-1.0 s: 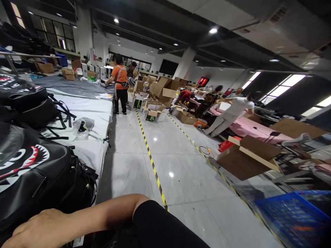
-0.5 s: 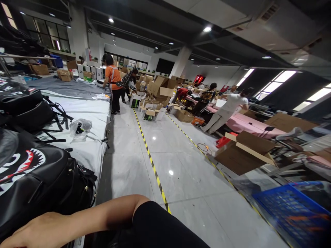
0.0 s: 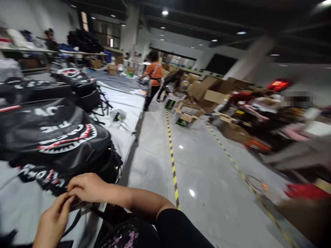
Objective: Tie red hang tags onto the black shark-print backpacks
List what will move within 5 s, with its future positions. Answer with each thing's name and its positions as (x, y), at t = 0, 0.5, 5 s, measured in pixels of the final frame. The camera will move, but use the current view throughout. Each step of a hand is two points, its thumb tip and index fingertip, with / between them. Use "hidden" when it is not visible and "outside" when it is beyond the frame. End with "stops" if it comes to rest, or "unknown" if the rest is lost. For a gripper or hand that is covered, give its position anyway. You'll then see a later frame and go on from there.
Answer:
stack of black shark-print backpacks: (59, 143) (59, 143) outside
red hang tag: (101, 208) (67, 225) hidden
left hand: (70, 200)/(72, 198) (53, 208)/(59, 208) outside
right hand: (65, 198)/(67, 199) (53, 199)/(50, 206) (3, 190)/(1, 196)

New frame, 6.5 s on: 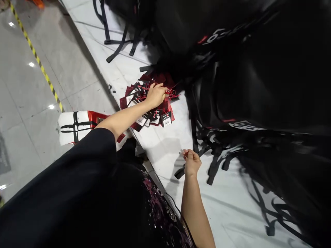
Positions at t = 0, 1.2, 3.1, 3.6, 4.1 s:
bundle of red hang tags: (151, 102) hidden (147, 103) (144, 86) (136, 60)
red hang tag: (121, 138) (121, 138) (121, 100) hidden hidden
left hand: (166, 94)/(167, 94) (112, 142)/(114, 140) (103, 68)/(112, 71) (145, 44)/(143, 49) (144, 32)/(145, 34)
right hand: (188, 150)/(188, 149) (126, 138)/(127, 138) (164, 142)/(163, 139) unknown

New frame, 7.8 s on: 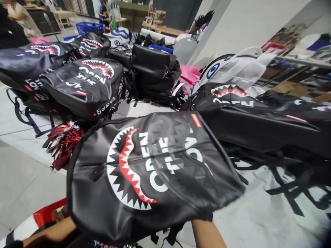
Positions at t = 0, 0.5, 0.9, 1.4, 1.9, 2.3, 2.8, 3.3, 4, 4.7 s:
bundle of red hang tags: (65, 143) (65, 143) (65, 143) (65, 143) (65, 143) (65, 143) (70, 141) (73, 139) (79, 142) (79, 142)
red hang tag: hidden hidden hidden hidden hidden hidden hidden (70, 149) (82, 165) (110, 184)

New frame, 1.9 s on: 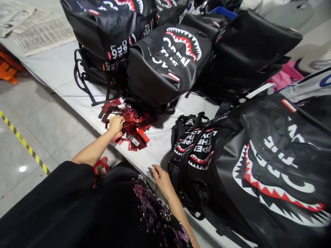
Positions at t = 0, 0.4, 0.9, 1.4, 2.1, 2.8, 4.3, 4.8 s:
red hang tag: hidden hidden hidden (129, 129) (144, 149) (164, 173) (155, 175) (157, 178)
left hand: (125, 121)/(124, 122) (126, 120)/(126, 122) (134, 119)/(139, 115) (141, 114)/(141, 114) (151, 143)/(149, 146) (180, 169)/(181, 172) (173, 200)/(175, 201) (174, 209)/(179, 203)
right hand: (153, 169)/(151, 166) (146, 159)/(144, 158) (129, 122)/(128, 123) (130, 128)/(129, 130) (149, 150)/(149, 151) (197, 198)/(189, 194) (181, 209)/(181, 203) (186, 215)/(183, 213)

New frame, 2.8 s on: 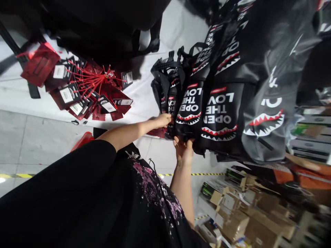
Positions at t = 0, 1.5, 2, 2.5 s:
red hang tag: (158, 131) (148, 133) (151, 135) (173, 151)
left hand: (171, 121)/(173, 124) (168, 144)/(169, 144) (170, 149)/(172, 144) (176, 150)/(178, 145)
right hand: (190, 139)/(182, 137) (173, 146)/(173, 142) (177, 148)/(175, 147) unknown

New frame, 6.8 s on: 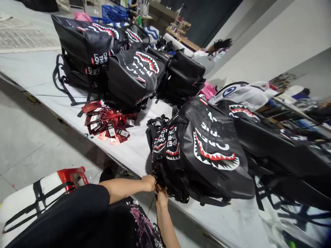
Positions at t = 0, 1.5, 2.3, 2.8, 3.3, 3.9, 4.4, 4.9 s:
red hang tag: hidden hidden hidden hidden hidden (143, 151) (151, 165) (150, 168)
left hand: (154, 188)/(154, 189) (155, 188)/(156, 186) (116, 128)/(118, 129) (114, 110)/(114, 112) (108, 104)/(106, 106) (141, 148)/(140, 152) (153, 162)/(153, 164) (149, 167)/(152, 165)
right hand: (157, 184)/(158, 185) (157, 184)/(158, 185) (154, 192)/(155, 193) (120, 121)/(123, 121) (124, 110)/(125, 111) (154, 169)/(156, 170) (157, 170)/(156, 170) (156, 177)/(155, 175)

